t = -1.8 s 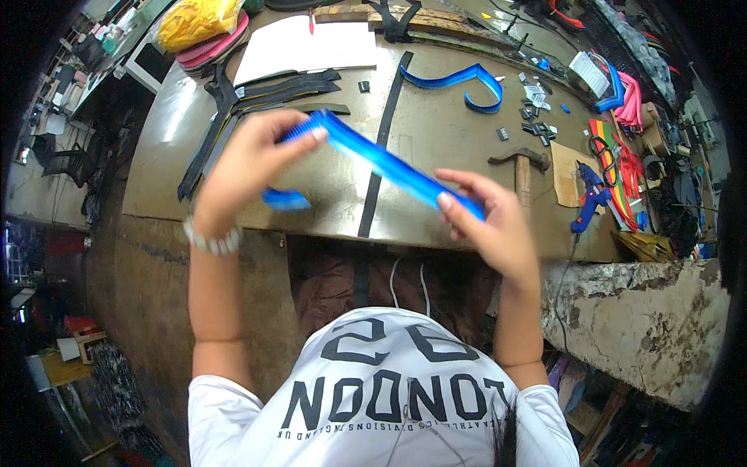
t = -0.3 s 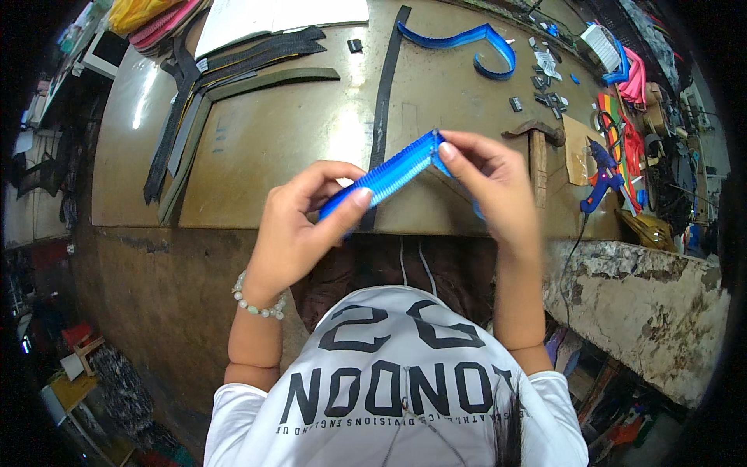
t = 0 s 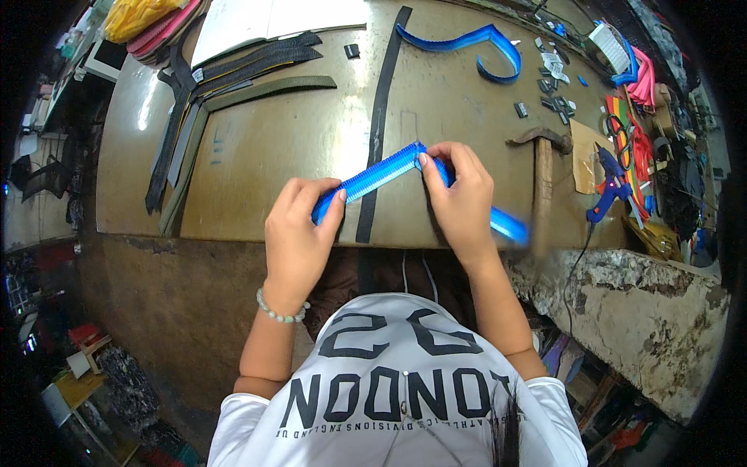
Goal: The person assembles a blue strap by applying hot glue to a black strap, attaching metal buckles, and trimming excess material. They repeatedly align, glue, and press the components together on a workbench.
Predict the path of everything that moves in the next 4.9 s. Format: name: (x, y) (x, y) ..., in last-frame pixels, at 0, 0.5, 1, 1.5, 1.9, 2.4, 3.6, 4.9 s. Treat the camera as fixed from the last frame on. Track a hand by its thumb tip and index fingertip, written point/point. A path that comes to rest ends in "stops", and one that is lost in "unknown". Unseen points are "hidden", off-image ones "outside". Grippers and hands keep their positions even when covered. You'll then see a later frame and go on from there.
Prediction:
blue V-shaped strap: (417, 152) (411, 158) (410, 159) (421, 168) (385, 103) (387, 127) (382, 126) (410, 148)
left hand: (339, 198)/(333, 185) (396, 214)/(405, 182) (393, 220)/(405, 185) (367, 255)/(372, 235) (372, 256)/(377, 236) (375, 258)/(380, 239) (325, 178)/(326, 158) (410, 173)/(410, 150)
right hand: (425, 158)/(433, 153) (420, 203)/(422, 168) (419, 202)/(420, 173) (417, 174)/(425, 162) (387, 120)/(392, 99) (395, 135)/(400, 123) (409, 161)/(391, 129) (617, 185)/(621, 187)

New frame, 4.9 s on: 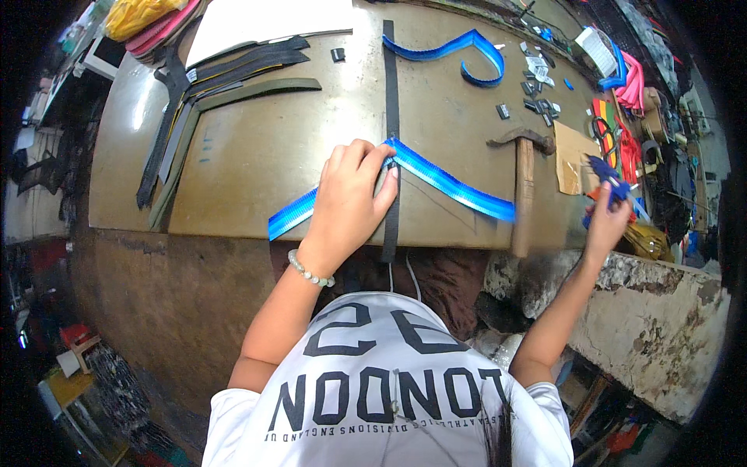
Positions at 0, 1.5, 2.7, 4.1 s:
blue V-shaped strap: (391, 148) (394, 150) (387, 173) (385, 173)
black webbing strap: (392, 131) (392, 131) (392, 131) (387, 160)
blue hot glue gun: (610, 184) (457, 168) (612, 202) (612, 202)
small black folded tag: (503, 111) (503, 111) (506, 138) (390, 179)
left hand: (391, 173)/(391, 150) (368, 191)/(374, 175) (363, 215)/(373, 183) (377, 194)/(372, 181)
right hand: (603, 186)/(608, 189) (447, 190)/(460, 152) (496, 133)/(501, 124) (399, 182)/(398, 171)

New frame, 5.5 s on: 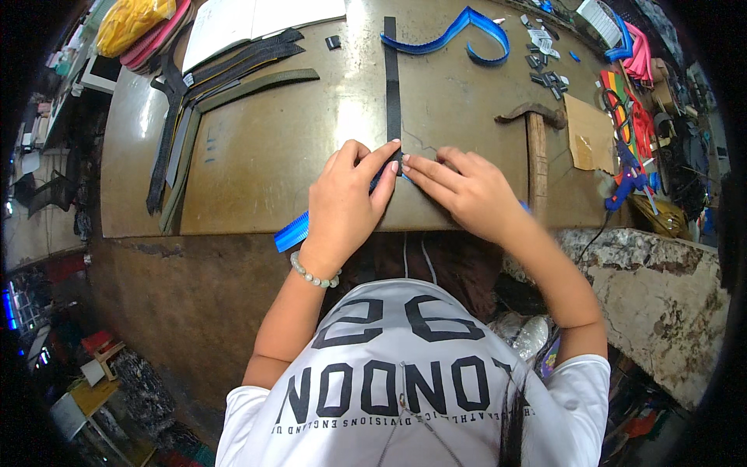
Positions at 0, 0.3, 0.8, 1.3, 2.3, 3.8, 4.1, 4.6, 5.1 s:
blue V-shaped strap: (393, 163) (394, 163) (394, 164) (398, 165) (383, 161) (424, 175) (437, 172) (421, 195) (427, 157)
black webbing strap: (393, 120) (394, 118) (393, 119) (393, 115) (391, 112) (468, 118) (471, 125) (425, 136) (418, 164)
wooden-handled claw hammer: (537, 146) (537, 146) (537, 146) (545, 140) (427, 186) (545, 162) stops
left hand: (392, 167)/(395, 145) (390, 168)/(394, 144) (391, 167)/(394, 143) (386, 168)/(390, 147) (357, 181)/(359, 165) (411, 172)/(411, 174) (420, 180)/(415, 155) (411, 190)/(404, 181) (400, 159)/(393, 132)
right hand: (437, 193)/(410, 166) (437, 194)/(416, 170) (437, 194)/(411, 166) (538, 147)/(550, 150) (425, 204)/(452, 199) (439, 158)/(420, 154) (439, 177)/(440, 177) (425, 200)/(432, 208) (438, 155)/(418, 135)

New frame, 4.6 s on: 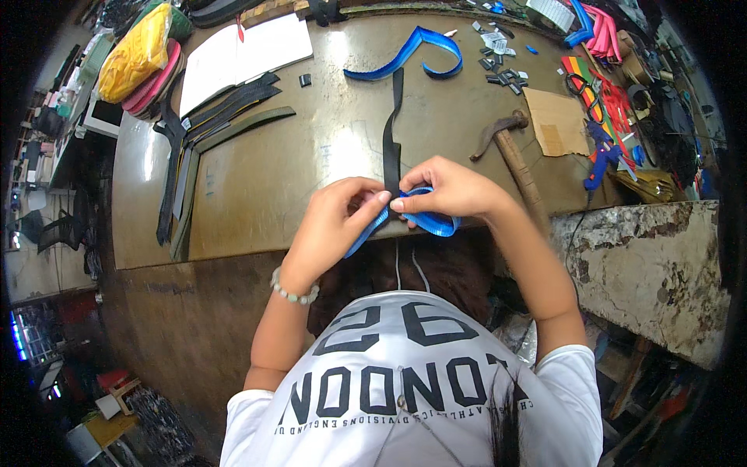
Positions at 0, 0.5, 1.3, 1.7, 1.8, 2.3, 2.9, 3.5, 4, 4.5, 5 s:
blue V-shaped strap: (393, 204) (394, 169) (393, 167) (392, 167) (394, 165) (391, 153) stops
black webbing strap: (391, 152) (388, 178) (399, 185) (399, 187) (398, 191) (389, 183) stops
blue hot glue gun: (602, 153) (602, 153) (602, 153) (602, 153) (602, 153) (602, 153) (465, 125) (446, 143) (547, 115) (606, 155) (606, 155)
small black folded tag: (305, 79) (305, 79) (305, 79) (305, 79) (305, 79) (305, 79) (305, 79) (305, 79) (305, 79) (305, 82) (355, 51)
left hand: (382, 201)/(377, 195) (374, 176)/(365, 153) (379, 178)/(386, 165) (371, 191)/(386, 167) (367, 187)/(388, 160) (362, 187)/(389, 155) (375, 184)/(384, 162) (377, 183)/(384, 161) (369, 179)/(379, 158) (309, 88)/(304, 81) (342, 52)/(344, 56)
right hand: (396, 208)/(407, 215) (400, 166)/(378, 151) (420, 202)/(402, 188) (421, 225)/(408, 206) (426, 197)/(417, 173) (588, 193)/(591, 196) (472, 135)/(485, 115) (441, 158)/(457, 130) (552, 133)/(552, 130) (588, 155)/(588, 168) (504, 42)/(503, 36)

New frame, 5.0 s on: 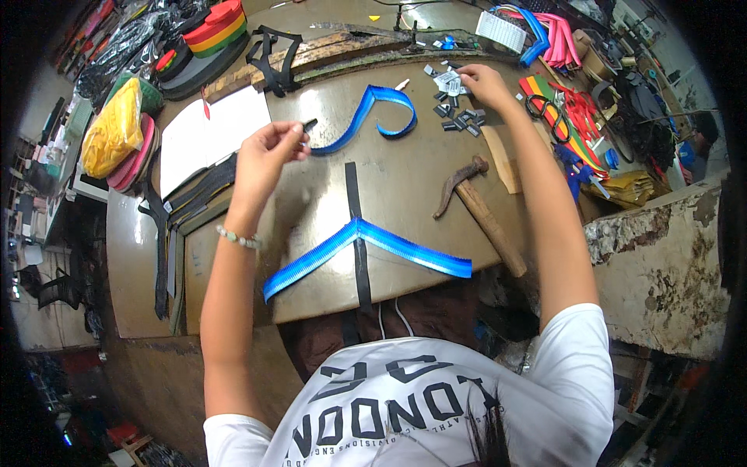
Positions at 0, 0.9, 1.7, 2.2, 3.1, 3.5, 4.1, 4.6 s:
small black folded tag: (309, 125) (340, 171) stops
small white label: (453, 79) (338, 266) (370, 265) (341, 271) (361, 283) (364, 281) (357, 230) (358, 228)
strip of white labels: (446, 82) (319, 275) (241, 307) (320, 296) (322, 302) (326, 295) (333, 239) hidden
left hand: (298, 128)/(302, 129) (343, 278)/(346, 258) (271, 284)/(270, 290) (352, 287)/(332, 249) (355, 291)/(351, 278) (357, 286)/(355, 278) (351, 234)/(341, 236) (351, 235)/(344, 229)
right hand: (459, 77)/(458, 71) (355, 275)/(354, 259) (387, 276)/(384, 261) (362, 289)/(351, 265) (368, 287)/(362, 274) (373, 281)/(366, 274) (363, 224)/(375, 224) (376, 235)/(389, 218)

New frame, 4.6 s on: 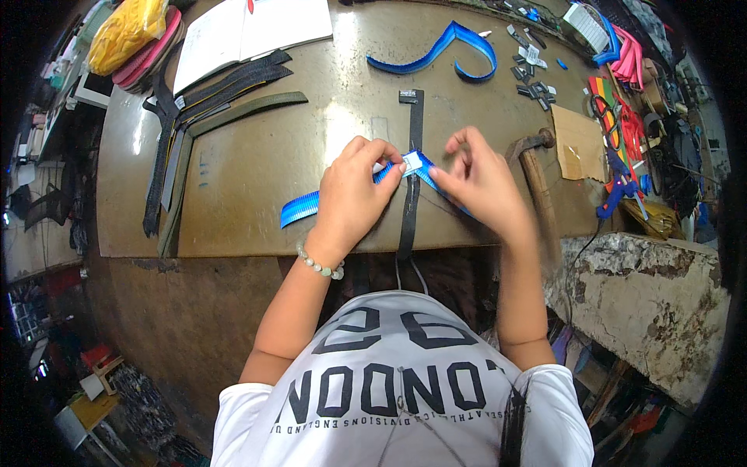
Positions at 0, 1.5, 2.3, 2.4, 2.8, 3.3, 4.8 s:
blue V-shaped strap: (416, 161) (418, 162) (412, 162) (408, 160) (433, 157) (143, 79) (163, 123)
black webbing strap: (412, 190) (417, 113) (416, 114) (416, 114) (420, 100) (131, 87) (155, 109)
wooden-handled claw hammer: (536, 173) (536, 170) (482, 199) (447, 200) (561, 170) (563, 167) (533, 158)
left hand: (400, 170)/(393, 160) (415, 170)/(418, 149) (377, 166)/(383, 130) (386, 163)/(388, 136) (431, 170)/(414, 152) (131, 81)/(129, 81) (357, 235)/(345, 226)
right hand: (427, 176)/(443, 162) (526, 165)/(547, 147) (454, 226)/(467, 203) (446, 223)/(459, 210) (559, 174)/(566, 171) (560, 172)/(560, 173) (347, 58)/(355, 60)

